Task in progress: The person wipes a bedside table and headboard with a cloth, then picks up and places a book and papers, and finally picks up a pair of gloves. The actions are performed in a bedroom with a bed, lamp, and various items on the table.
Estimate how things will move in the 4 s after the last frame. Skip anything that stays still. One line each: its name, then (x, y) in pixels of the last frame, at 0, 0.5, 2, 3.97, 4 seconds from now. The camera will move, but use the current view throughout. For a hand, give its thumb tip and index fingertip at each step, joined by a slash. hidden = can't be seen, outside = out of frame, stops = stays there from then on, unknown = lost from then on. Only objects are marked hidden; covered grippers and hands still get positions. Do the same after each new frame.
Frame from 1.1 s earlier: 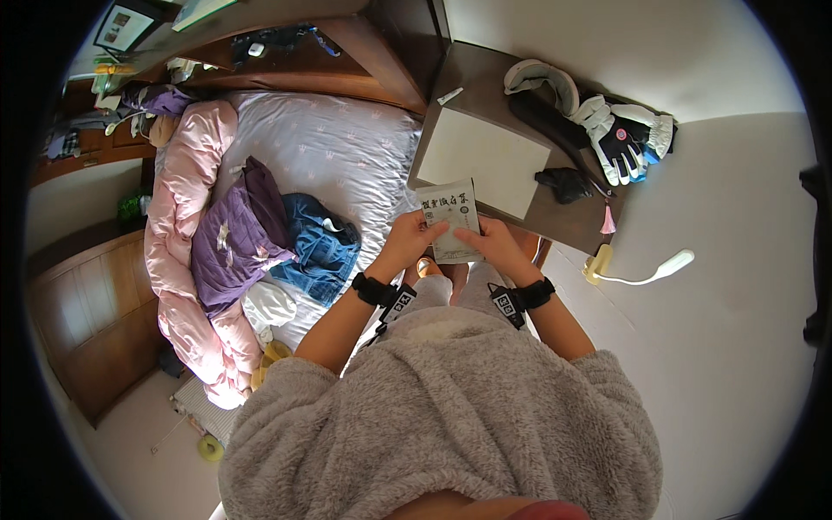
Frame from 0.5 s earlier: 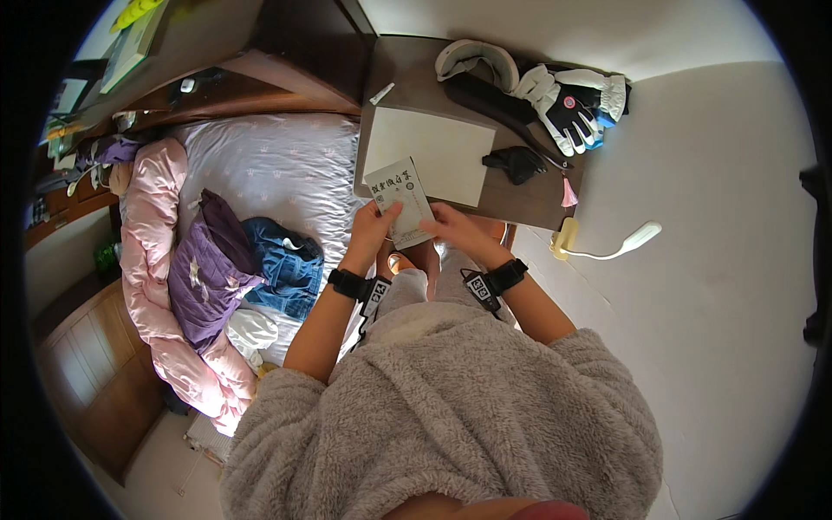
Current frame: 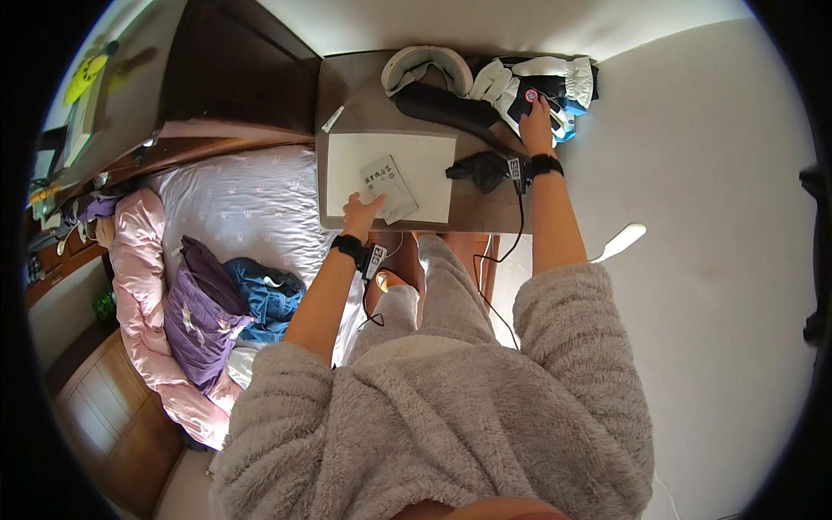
pair of black and white ski gloves: (534, 95) (540, 101) (344, 309) (270, 380) (269, 384)
small black cloth: (480, 170) (480, 170) (480, 170) (445, 252) (442, 254)
left hand: (380, 195)/(366, 193) (432, 181)/(419, 157) (328, 278)/(334, 261) (299, 347)/(285, 331) (298, 350)/(282, 334)
right hand: (523, 114)/(532, 101) (538, 121)/(545, 117) (375, 300)/(363, 265) (441, 253)/(450, 242) (436, 256)/(445, 245)

